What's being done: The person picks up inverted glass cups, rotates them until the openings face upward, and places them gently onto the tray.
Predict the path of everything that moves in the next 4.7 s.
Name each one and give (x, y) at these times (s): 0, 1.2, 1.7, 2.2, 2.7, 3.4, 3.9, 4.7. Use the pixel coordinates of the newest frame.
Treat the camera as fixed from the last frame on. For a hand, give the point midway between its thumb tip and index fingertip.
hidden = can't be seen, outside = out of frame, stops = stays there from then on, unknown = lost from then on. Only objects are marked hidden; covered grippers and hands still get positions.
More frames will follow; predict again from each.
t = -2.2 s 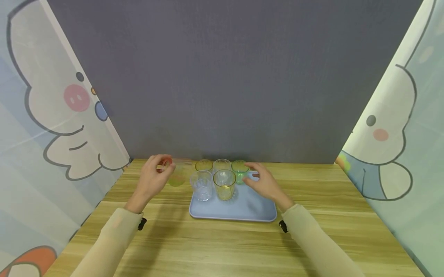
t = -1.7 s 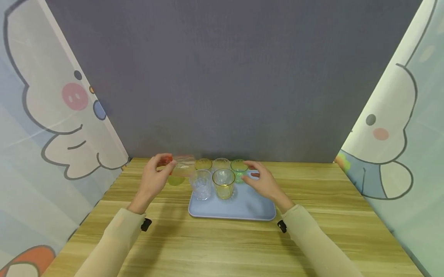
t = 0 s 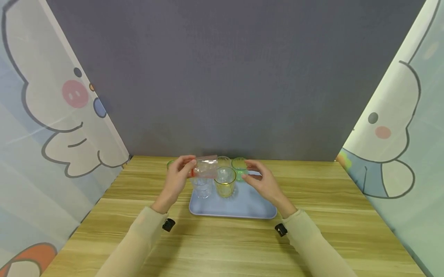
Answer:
pink glass cup: (205, 167) (218, 177) (222, 179) (226, 181) (230, 180) (232, 178) (236, 176) (243, 172)
left hand: (193, 160) (207, 170) (212, 172) (217, 174) (220, 174) (217, 170) (207, 166) (192, 159)
right hand: (244, 170) (241, 173) (237, 176) (237, 177) (239, 178) (243, 175) (247, 172) (252, 168)

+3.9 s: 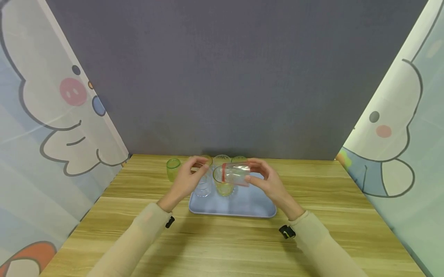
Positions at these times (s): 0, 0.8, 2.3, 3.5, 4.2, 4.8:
pink glass cup: (236, 175) (242, 171) (250, 169) (255, 174) (259, 172) (261, 170)
left hand: (206, 165) (192, 158) (182, 155) (174, 163) (176, 164) (176, 167)
right hand: (247, 171) (252, 167) (254, 166) (258, 172) (260, 171) (261, 168)

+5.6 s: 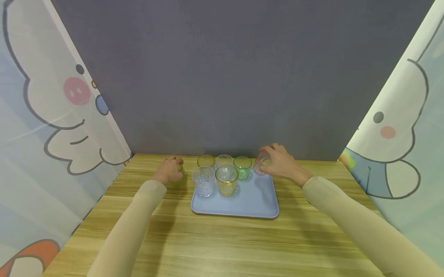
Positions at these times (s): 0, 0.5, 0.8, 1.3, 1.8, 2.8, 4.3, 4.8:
right hand: (261, 161) (261, 158) (260, 158) (260, 161) (258, 165) (256, 165) (256, 171) (255, 170)

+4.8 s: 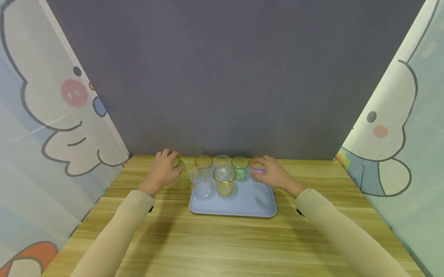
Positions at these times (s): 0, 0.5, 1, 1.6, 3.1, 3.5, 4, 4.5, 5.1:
green glass tumbler: (178, 166) (179, 162) (186, 161) (194, 162) (219, 170) (223, 172) (227, 174) (230, 174) (235, 173)
left hand: (177, 163) (176, 157) (181, 156) (186, 158) (209, 165) (213, 167) (218, 168) (220, 168) (218, 178)
right hand: (252, 170) (252, 170) (252, 169) (249, 170) (241, 170) (238, 171) (238, 171) (241, 170) (247, 169)

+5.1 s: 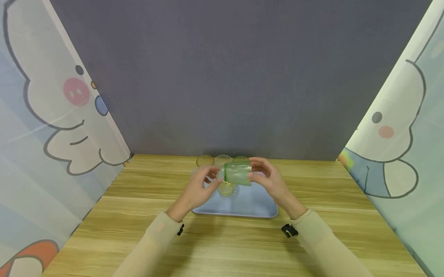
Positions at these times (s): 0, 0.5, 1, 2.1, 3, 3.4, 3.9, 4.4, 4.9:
green glass tumbler: (237, 173) (244, 172) (248, 171) (254, 172) (257, 173) (257, 172) (255, 173) (254, 174) (253, 178)
left hand: (220, 178) (217, 194) (218, 207) (212, 217) stops
right hand: (250, 169) (255, 168) (258, 166) (261, 167) (260, 170) (258, 170) (254, 170) (251, 171) (250, 174)

